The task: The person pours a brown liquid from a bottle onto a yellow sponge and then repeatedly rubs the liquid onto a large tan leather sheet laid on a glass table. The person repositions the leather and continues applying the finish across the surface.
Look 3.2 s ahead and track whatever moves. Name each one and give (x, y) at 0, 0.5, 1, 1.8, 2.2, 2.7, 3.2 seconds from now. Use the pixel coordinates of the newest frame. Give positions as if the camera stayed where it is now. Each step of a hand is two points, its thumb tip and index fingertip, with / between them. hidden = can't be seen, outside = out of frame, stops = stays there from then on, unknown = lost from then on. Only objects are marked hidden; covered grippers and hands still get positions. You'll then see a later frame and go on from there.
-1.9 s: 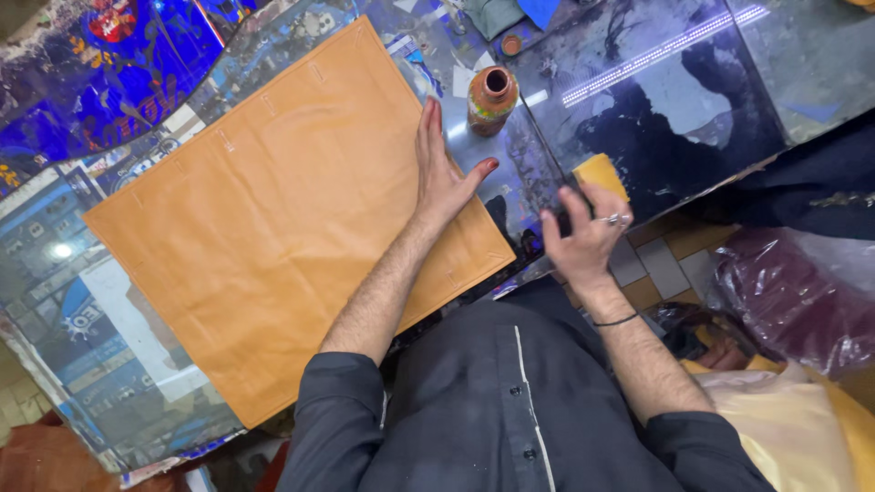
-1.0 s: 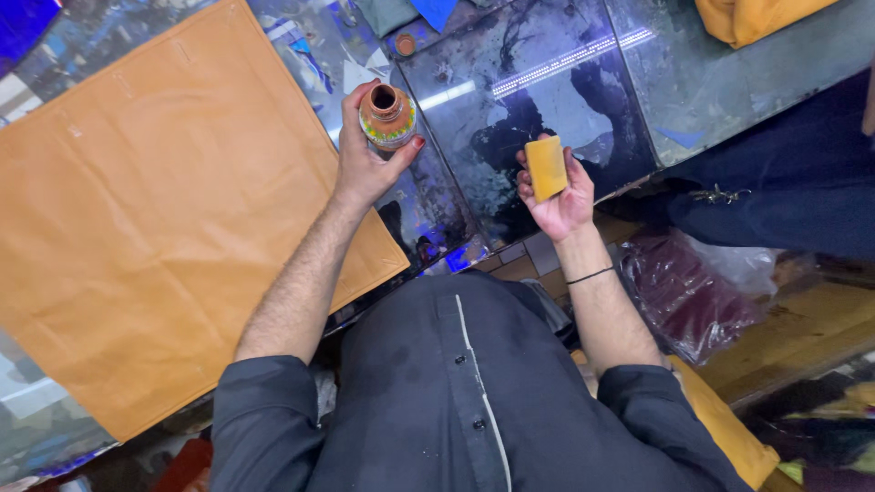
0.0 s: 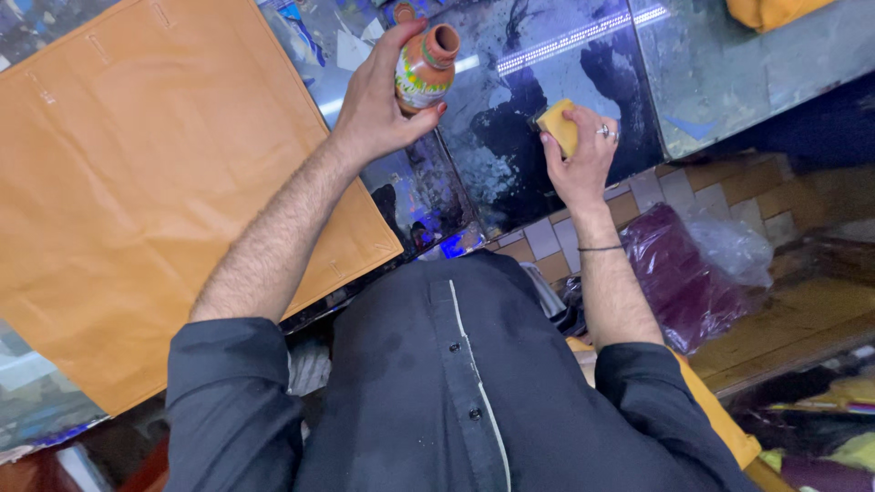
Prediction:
small bottle of brown dye: (425, 70) (442, 46) (430, 47) (450, 52) (448, 49) (441, 37) (441, 39)
yellow sponge: (559, 127) (553, 126) (544, 131) (544, 138) (543, 134) stops
left hand: (440, 108)/(418, 26) (434, 89)/(442, 4) (437, 91)/(425, 11) (435, 83)/(439, 29) (437, 77)/(437, 35) (430, 66)/(428, 20) (429, 66)/(429, 19)
right hand: (549, 136)/(569, 115) (540, 136)/(564, 118) (531, 143)/(554, 122) (530, 152)/(553, 137) (528, 147)/(552, 134) stops

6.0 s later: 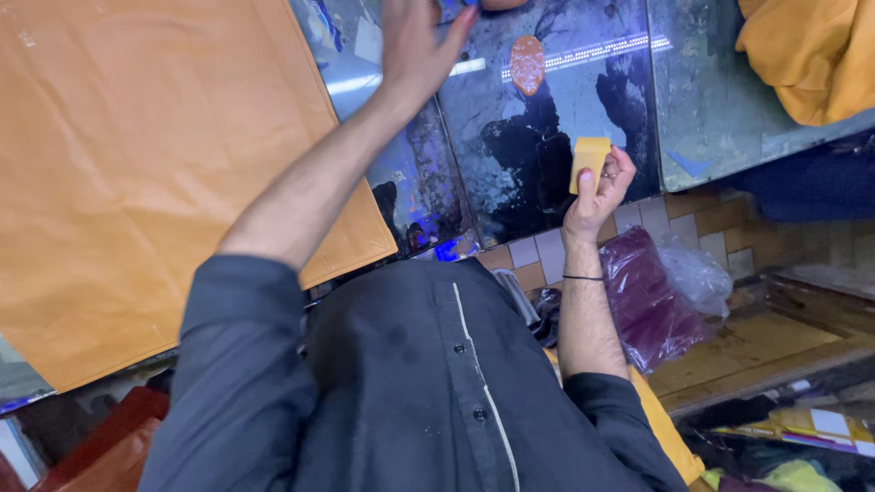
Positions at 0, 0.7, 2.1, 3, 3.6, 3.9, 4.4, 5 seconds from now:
yellow sponge: (591, 164) (548, 87) (557, 126) (545, 128) (533, 136) (527, 147) (551, 150) (583, 152)
large tan leather sheet: (137, 150) (186, 172) (164, 161) (148, 141) (151, 125) (140, 119) (111, 139) (111, 139)
left hand: (456, 37)/outside (139, 209)/(99, 184) (140, 199)/(121, 195) (45, 30)/outside outside outside (368, 221)/(370, 177) (368, 229)/(369, 185)
right hand: (586, 167)/(614, 143) (549, 92)/(556, 69) (569, 131)/(575, 120) (561, 148)/(559, 139) (556, 153)/(553, 148) (544, 165)/(542, 163) (557, 171)/(546, 167) (567, 168)/(576, 152)

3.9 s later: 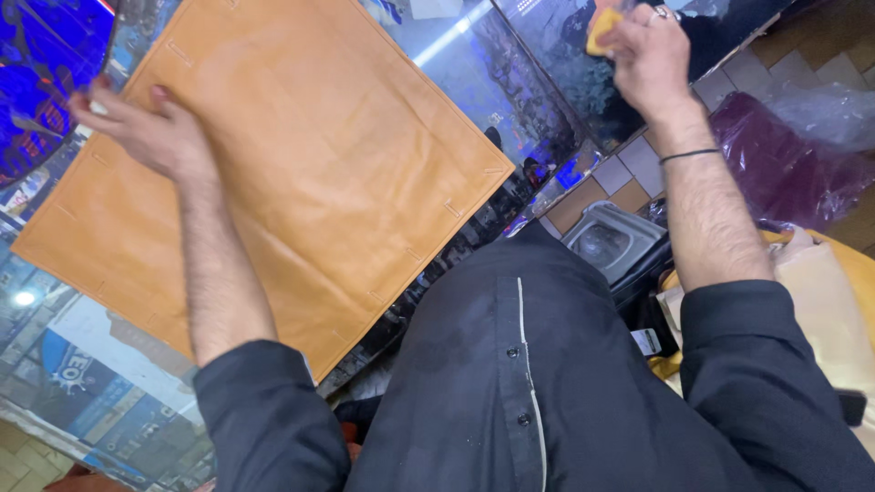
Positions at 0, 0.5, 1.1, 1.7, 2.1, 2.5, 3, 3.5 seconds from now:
yellow sponge: (604, 31) (632, 21) (673, 1) (645, 28) (634, 39) (647, 30) (639, 27) (619, 48)
large tan leather sheet: (267, 167) (259, 184) (259, 184) (229, 206) (219, 206) (236, 207) (265, 198) (265, 198)
left hand: (161, 85)/(102, 69) (475, 179)/(462, 136) (479, 185)/(465, 143) (388, 171)/(394, 170) (360, 176)/(367, 173) (392, 175)/(399, 166) (492, 206)/(482, 161) (501, 198)/(491, 149)
right hand: (630, 41)/(628, 38) (646, 41)/(633, 41) (659, 29)/(665, 4) (645, 29)/outside (641, 35)/outside (653, 18)/outside (635, 36)/(651, 4) (632, 48)/(624, 43)

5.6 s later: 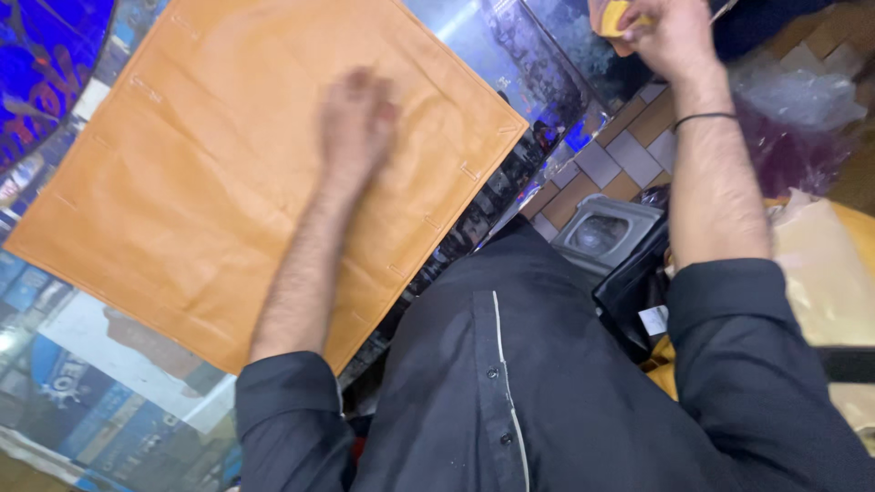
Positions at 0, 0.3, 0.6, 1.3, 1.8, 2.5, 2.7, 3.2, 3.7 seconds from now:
yellow sponge: (617, 18) (605, 37) (570, 59) (495, 104) (447, 133) (499, 121) (480, 126) (485, 123) (473, 124)
large tan leather sheet: (273, 171) (284, 167) (281, 166) (261, 184) stops
left hand: (392, 109)/(384, 82) (202, 51)/(176, 20) (217, 35)/(174, 1) (261, 139)/(223, 109) (257, 164)/(219, 136) (364, 204)/(354, 175) (430, 226)/(408, 182) stops
right hand: (614, 23)/(614, 11) (624, 31)/(630, 23) unknown

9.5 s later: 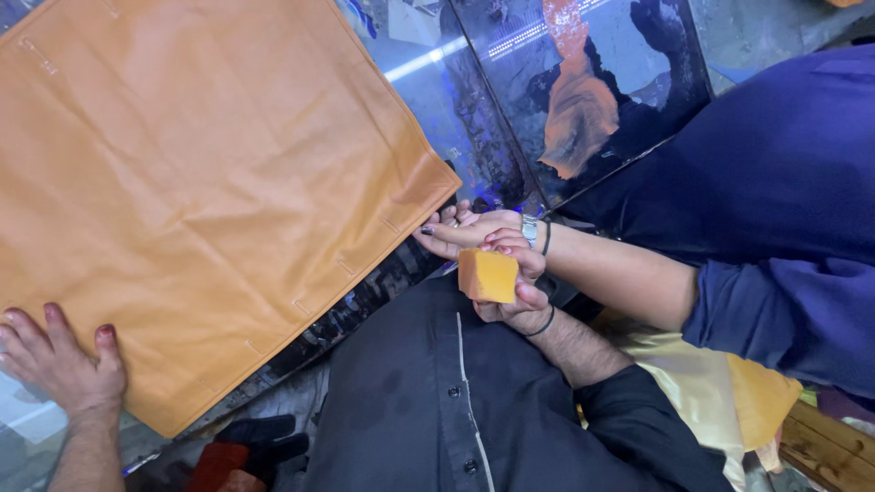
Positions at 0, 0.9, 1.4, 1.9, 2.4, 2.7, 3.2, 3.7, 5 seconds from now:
yellow sponge: (488, 276) (481, 256) (466, 250) (452, 261) (448, 283) (471, 267) (437, 280) (390, 268) (478, 210)
large tan leather sheet: (191, 184) (191, 184) (191, 184) (191, 184) (191, 184) (191, 184) (191, 184) (191, 184) (138, 226)
right hand: (464, 289)/(497, 279) (457, 253)/(455, 219) (459, 259)/(495, 270) (444, 277)/(478, 280) (453, 192)/(436, 186) (447, 196)/(412, 229) (405, 149)/(370, 186) (396, 174)/(366, 171) (495, 217)/(495, 189)

